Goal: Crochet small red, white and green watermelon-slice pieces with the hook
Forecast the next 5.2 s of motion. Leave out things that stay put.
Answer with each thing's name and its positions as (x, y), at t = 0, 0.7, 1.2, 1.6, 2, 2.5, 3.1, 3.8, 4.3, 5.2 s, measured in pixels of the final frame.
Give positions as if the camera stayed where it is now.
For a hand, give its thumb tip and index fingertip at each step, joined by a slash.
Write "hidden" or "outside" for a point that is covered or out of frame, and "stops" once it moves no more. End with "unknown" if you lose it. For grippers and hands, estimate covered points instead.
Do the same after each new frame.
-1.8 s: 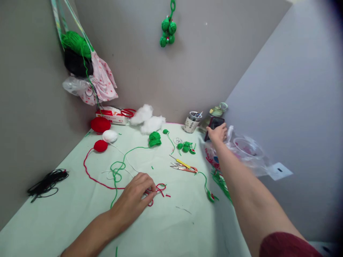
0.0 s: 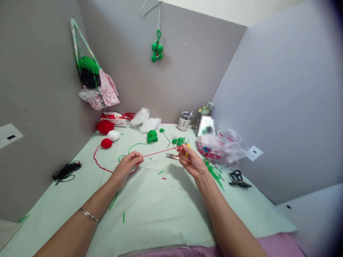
yellow-handled crochet hook: (187, 150) (166, 161) (178, 153) (166, 158) (167, 160) (160, 164) (164, 162) (170, 158) (171, 161) (165, 157)
red yarn crochet piece: (155, 153) (155, 166) (148, 163) (153, 167) (153, 165) (151, 168) (154, 164) (148, 161) stops
left hand: (143, 156)/(142, 160) (158, 170)/(157, 166) (149, 160)/(147, 165) (159, 174)/(156, 176) (149, 161)/(150, 159) (150, 163)/(148, 159) (154, 167)/(154, 166) (149, 160)/(148, 164) (148, 158)/(148, 163) (149, 157)/(148, 164)
right hand: (182, 144)/(181, 149) (155, 161)/(162, 168) (168, 153)/(170, 154) (154, 158)/(156, 163) (154, 163)/(158, 168) (149, 170)/(153, 172) (151, 164)/(156, 167) (171, 150)/(162, 159) (159, 161)/(159, 162) (172, 151)/(167, 155)

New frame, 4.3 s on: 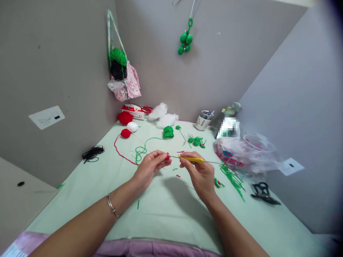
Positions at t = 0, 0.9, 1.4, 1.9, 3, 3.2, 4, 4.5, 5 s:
yellow-handled crochet hook: (193, 159) (187, 154) (189, 153) (189, 153) (220, 227) (208, 241) (218, 191) (227, 198) (240, 212)
red yarn crochet piece: (168, 156) (168, 156) (167, 155) (166, 153) (180, 184) (180, 185) (186, 194) (197, 197) (201, 205)
left hand: (169, 153)/(168, 157) (170, 152)/(167, 158) (168, 151)/(166, 157) (169, 150)/(166, 156) (182, 182)/(178, 189) (183, 184)/(177, 191) (187, 189)/(185, 200) (177, 182)/(172, 192) (192, 185)/(199, 203)
right hand: (181, 158)/(180, 158) (196, 150)/(189, 152) (201, 148)/(191, 148) (197, 151)/(189, 150) (196, 204)/(189, 197) (188, 207)/(184, 195) (207, 188)/(199, 193) (211, 190)/(201, 192) (218, 202)/(208, 203)

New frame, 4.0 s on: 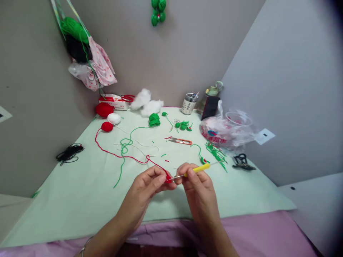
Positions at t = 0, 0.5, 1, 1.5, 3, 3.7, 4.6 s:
yellow-handled crochet hook: (198, 169) (206, 174) (217, 185) (218, 191) (212, 182) (210, 183) (210, 198)
red yarn crochet piece: (168, 178) (179, 179) (182, 185) (181, 179) (182, 181) (182, 180) (181, 184)
left hand: (168, 173)/(168, 184) (158, 168)/(154, 179) (171, 168)/(181, 184) (183, 179)/(184, 167) (184, 176)/(181, 163) (186, 178)/(182, 161) (185, 179)/(180, 163)
right hand: (188, 168)/(180, 174) (191, 170)/(183, 173) (198, 180)/(189, 183) (194, 182)/(185, 182) (191, 176)/(183, 178) (192, 175)/(184, 176) (190, 183)/(182, 179)

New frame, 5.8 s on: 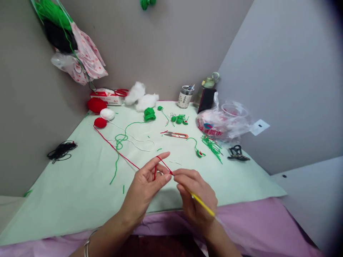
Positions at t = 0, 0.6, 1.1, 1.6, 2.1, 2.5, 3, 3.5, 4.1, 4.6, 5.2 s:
yellow-handled crochet hook: (203, 204) (207, 178) (212, 185) (207, 179) (185, 207) (192, 196) (206, 168) (183, 209) (204, 182) (212, 179) (185, 204)
left hand: (173, 171)/(171, 155) (178, 174)/(178, 164) (176, 171)/(176, 160) (178, 175)/(177, 160) (176, 170)/(176, 159) (175, 170)/(170, 153) (174, 169)/(174, 158) (170, 170)/(172, 157) (176, 172)/(175, 161) (170, 168)/(171, 161) (173, 170)/(173, 158)
right hand: (179, 184)/(169, 179) (184, 171)/(175, 172) (189, 175)/(180, 171) (189, 172)/(180, 173) (177, 180)/(168, 174) (178, 176)/(171, 173) (193, 167)/(183, 171) (177, 182)/(165, 176) (181, 176)/(172, 176) (193, 172)/(185, 171) (175, 180)/(167, 175)

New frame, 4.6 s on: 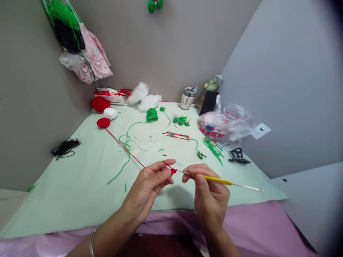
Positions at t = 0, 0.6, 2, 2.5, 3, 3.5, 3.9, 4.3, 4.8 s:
yellow-handled crochet hook: (216, 179) (189, 203) (186, 166) (186, 188) (195, 163) (199, 192) (201, 173) (210, 177) (200, 181)
red yarn crochet piece: (173, 171) (173, 174) (160, 165) (162, 171) (167, 170) (169, 177) (173, 172) (169, 169) (175, 173)
left hand: (174, 167)/(175, 160) (178, 170)/(177, 158) (162, 164)/(157, 148) (163, 164)/(161, 149) (166, 167)/(169, 157) (170, 168)/(171, 158) (175, 172)/(174, 163) (171, 166)/(171, 159) (176, 168)/(175, 158)
right hand: (197, 172)/(190, 171) (179, 179)/(172, 174) (166, 163)/(160, 162) (168, 168)/(158, 164) (180, 162)/(172, 163) (180, 175)/(170, 171) (181, 168)/(173, 170) (187, 171)/(179, 168) (179, 172)/(171, 169)

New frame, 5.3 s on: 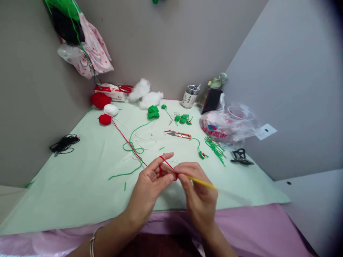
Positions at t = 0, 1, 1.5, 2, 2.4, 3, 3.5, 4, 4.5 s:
yellow-handled crochet hook: (200, 181) (210, 178) (214, 188) (200, 198) (210, 175) (200, 182) (201, 181) (200, 177) (200, 174)
left hand: (177, 171)/(173, 154) (180, 174)/(180, 161) (178, 169)/(178, 160) (181, 171)/(179, 158) (179, 170)/(177, 158) (179, 170)/(179, 158) (177, 170)/(178, 159) (176, 171)/(179, 161) (172, 174)/(179, 164)
right hand: (184, 173)/(176, 171) (192, 171)/(184, 172) (189, 178)/(183, 173) (181, 179)/(175, 174) (191, 169)/(184, 170) (179, 172)/(180, 174) (178, 173)/(179, 176) (177, 173)/(180, 173) (183, 175)/(185, 174)

